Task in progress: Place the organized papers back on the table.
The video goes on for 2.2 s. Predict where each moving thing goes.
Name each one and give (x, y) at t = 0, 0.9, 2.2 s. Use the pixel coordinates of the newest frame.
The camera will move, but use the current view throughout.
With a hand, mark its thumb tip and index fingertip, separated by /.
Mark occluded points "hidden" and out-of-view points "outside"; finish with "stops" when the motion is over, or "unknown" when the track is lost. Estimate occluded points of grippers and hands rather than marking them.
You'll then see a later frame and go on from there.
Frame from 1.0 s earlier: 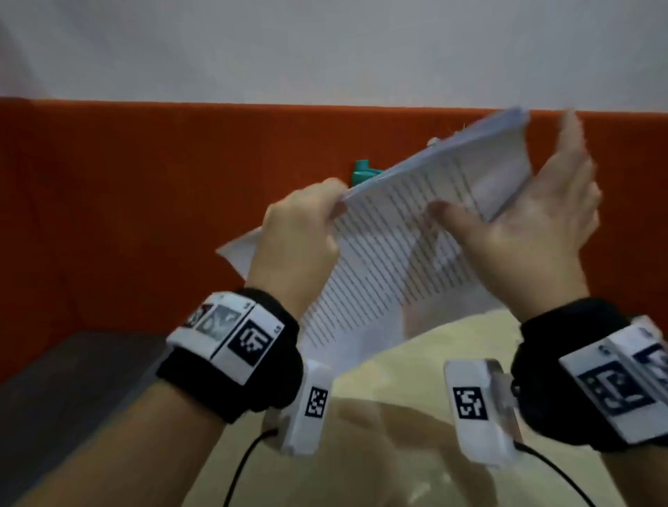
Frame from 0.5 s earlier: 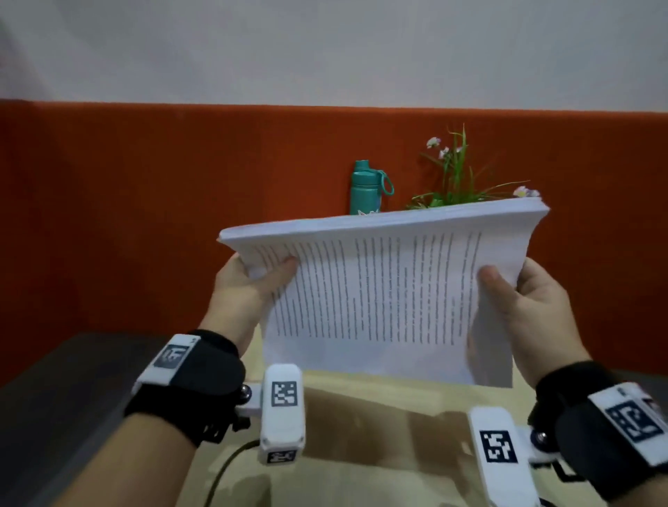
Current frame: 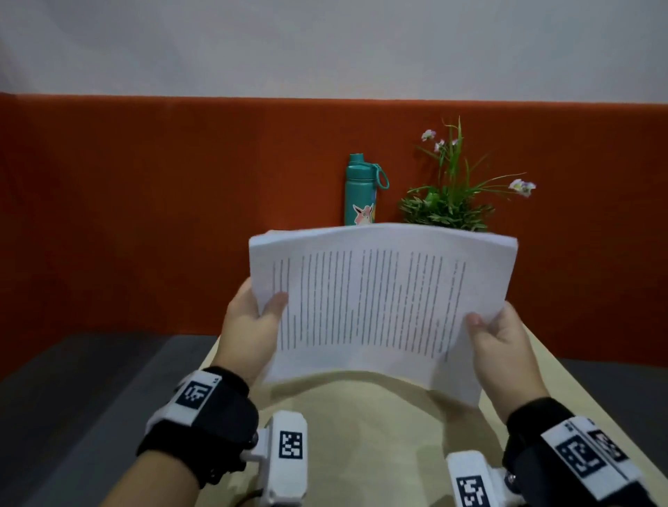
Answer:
stack of printed white papers: (378, 303) (451, 392) (452, 413)
left hand: (282, 290)/(286, 271) (346, 386)/(344, 354) (311, 473)/(300, 413)
right hand: (470, 309)/(463, 299) (557, 402)/(554, 388) (460, 469)/(468, 427)

